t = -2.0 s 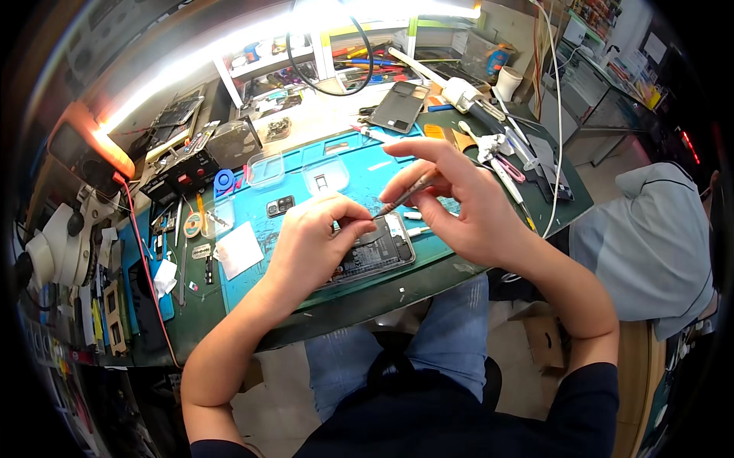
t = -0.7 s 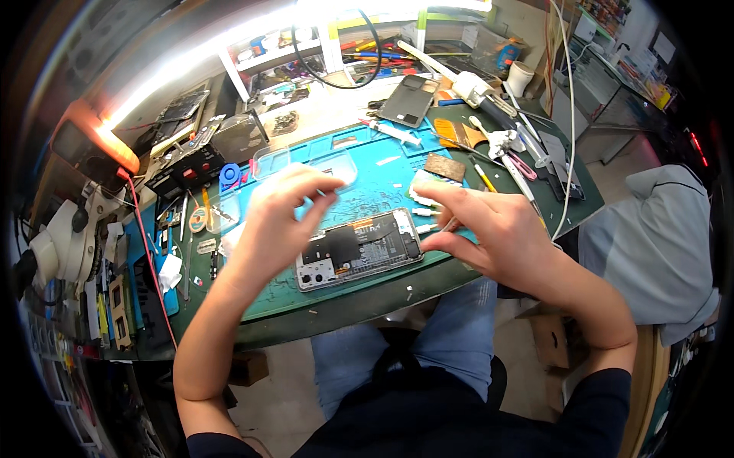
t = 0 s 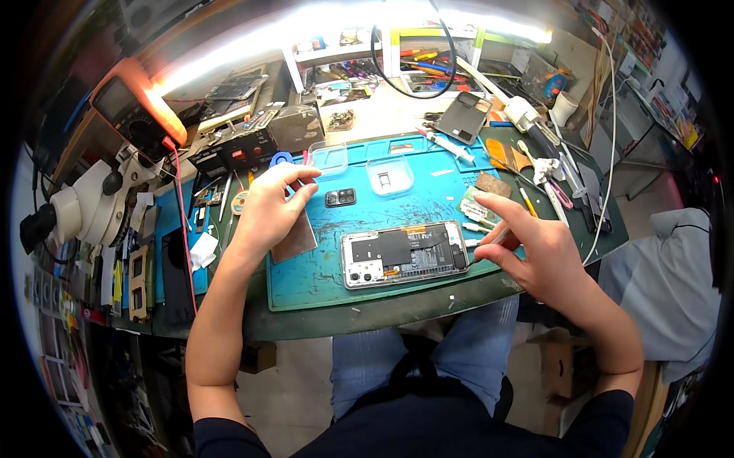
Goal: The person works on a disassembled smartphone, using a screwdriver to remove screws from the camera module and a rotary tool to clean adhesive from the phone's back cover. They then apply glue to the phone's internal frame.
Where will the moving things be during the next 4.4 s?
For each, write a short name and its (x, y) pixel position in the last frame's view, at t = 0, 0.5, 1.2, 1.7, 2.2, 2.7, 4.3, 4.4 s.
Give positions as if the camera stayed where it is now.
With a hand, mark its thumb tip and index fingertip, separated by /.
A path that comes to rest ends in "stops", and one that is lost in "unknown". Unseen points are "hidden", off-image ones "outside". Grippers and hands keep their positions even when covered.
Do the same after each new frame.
metal tweezers: (494, 240) (502, 228) (522, 213) stops
black camera lens cover: (341, 198) (342, 199) (374, 242) (360, 270) (360, 273) (359, 274) (364, 266) (362, 272)
left hand: (313, 191)/(317, 174) (337, 209)/(342, 176) (368, 255)/(384, 197) (324, 285)/(325, 256) (340, 291)/(343, 266) (344, 303)/(351, 276) (340, 294)/(341, 267) (341, 295)/(342, 268)
right hand: (489, 252)/(475, 188) (495, 228)/(498, 154) (395, 253)/(392, 229) (386, 281)/(376, 267) (389, 285)/(375, 270) (390, 284)/(371, 271) (391, 279)/(378, 258) (388, 283)/(375, 263)

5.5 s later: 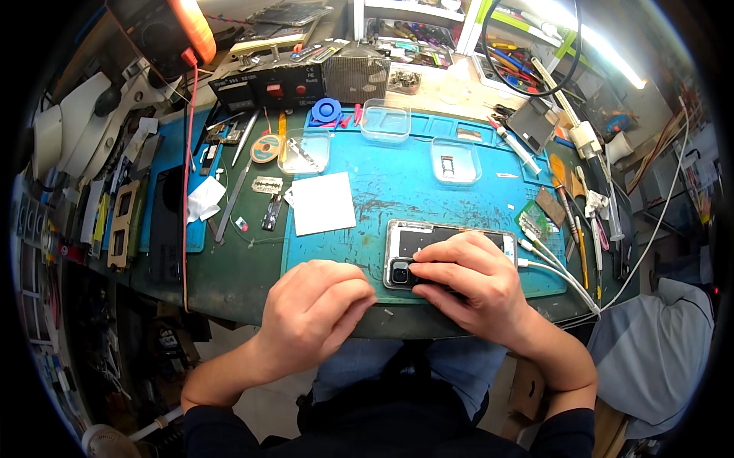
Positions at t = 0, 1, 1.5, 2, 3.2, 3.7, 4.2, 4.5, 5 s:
black camera lens cover: (408, 274) (408, 272) (411, 272) (412, 272) (417, 272) (420, 272) stops
left hand: (369, 302)/(374, 285) (373, 304)/(395, 272) (381, 307)/(390, 273) (383, 307)/(390, 276) (382, 319)/(409, 275) (375, 311)/(408, 275) (373, 309)/(405, 278) stops
right hand: (420, 290)/(419, 269) (430, 288)/(419, 269) (447, 303)/(433, 277) (434, 310)/(429, 279) (456, 295)/(438, 264) (451, 300)/(438, 269) (437, 309)/(427, 273) (448, 303)/(435, 263) (439, 302)/(433, 276)

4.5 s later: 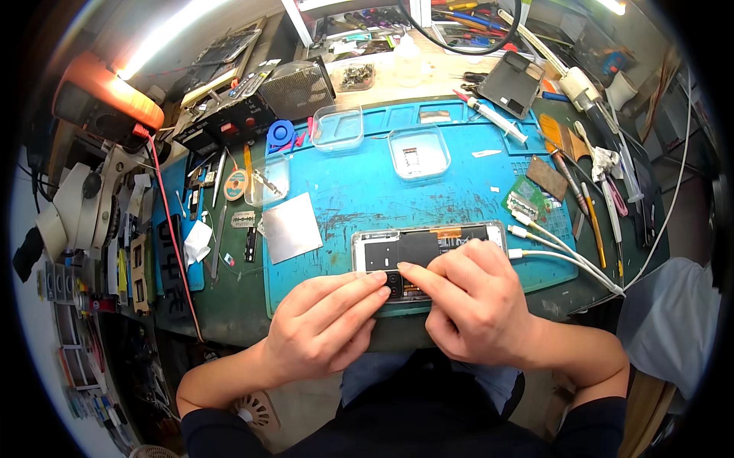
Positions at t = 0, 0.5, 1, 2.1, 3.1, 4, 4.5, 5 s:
black camera lens cover: (388, 286) (391, 285) (382, 288) (371, 286) stops
green rotary tool: (151, 268) (151, 268) (151, 268) (151, 268) (546, 346) (568, 281) (561, 284) (552, 287)
left hand: (361, 317)/(383, 285) (365, 317)/(388, 285) (368, 316)/(378, 285) (163, 268)/(152, 263) (435, 370)/(448, 337) (467, 351)/(460, 272) (463, 354)/(462, 277) unknown
right hand: (436, 307)/(411, 269) (425, 308)/(413, 282) (421, 307)/(404, 276) (457, 272)/(430, 248) (521, 369)/(541, 326) (588, 324)/(575, 267) (578, 330)/(567, 270) (575, 334)/(558, 273)

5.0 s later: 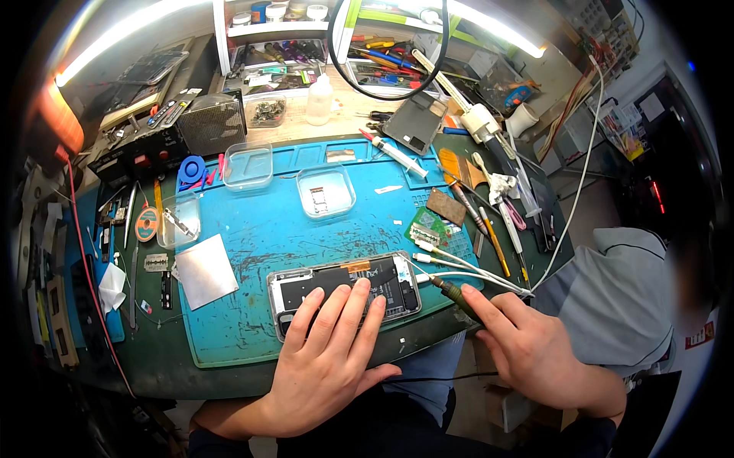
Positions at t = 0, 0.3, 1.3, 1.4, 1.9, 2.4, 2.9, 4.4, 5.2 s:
green rotary tool: (463, 301) (453, 303) (453, 308) (448, 308) (442, 310) (436, 315) (437, 312) (417, 316) (415, 317)
right hand: (493, 336)/(467, 288) (485, 340)/(456, 290) (491, 346)/(457, 293) (489, 349)/(455, 296) (481, 348)/(447, 294) (478, 354)/(442, 301) (476, 351)/(442, 296) (457, 357)/(423, 304) (452, 357)/(415, 304)

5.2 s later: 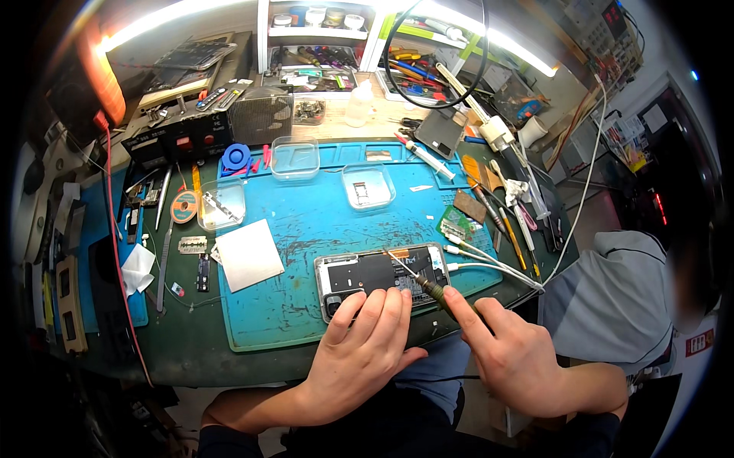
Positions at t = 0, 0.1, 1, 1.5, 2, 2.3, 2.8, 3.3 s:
green rotary tool: (446, 301) (442, 302) (430, 303) (425, 304) (427, 303) (424, 303) (447, 306) (430, 298)
left hand: (409, 350)/(400, 299) (409, 350)/(399, 298) (410, 348)/(398, 300) (408, 348)/(394, 306) (407, 348)/(396, 304) (407, 347)/(396, 303) (376, 335)/(374, 306) (347, 326)/(341, 290)
right hand: (477, 340)/(447, 289) (474, 340)/(444, 289) (462, 343)/(432, 292) (458, 342)/(426, 292) (460, 343)/(429, 292) (457, 343)/(427, 291) (463, 338)/(446, 288) (462, 331)/(434, 283)

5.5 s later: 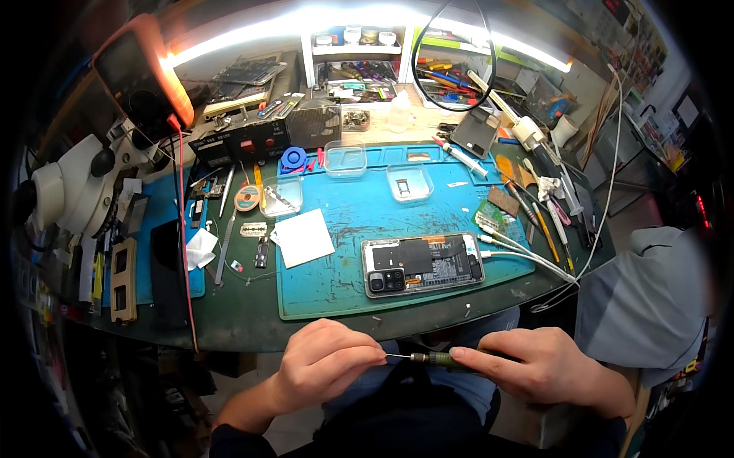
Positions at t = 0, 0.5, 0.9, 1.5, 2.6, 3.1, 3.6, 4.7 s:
green rotary tool: (453, 361) (458, 395) (456, 363) (330, 387) (469, 275) (466, 273) (464, 271) (457, 279)
left hand: (378, 360)/(380, 350) (342, 370)/(340, 372) (307, 348)/(312, 291) (247, 334)/(274, 339) (338, 389)/(345, 385) (374, 313)/(362, 266) (373, 304)/(362, 262) (363, 281)/(358, 268)
right hand: (489, 367)/(452, 352) (487, 423)/(448, 377) (475, 398)/(443, 343) (338, 406)/(326, 369) (495, 304)/(472, 261) (495, 298)/(467, 257) (500, 299)/(468, 258) (499, 298)/(460, 258)

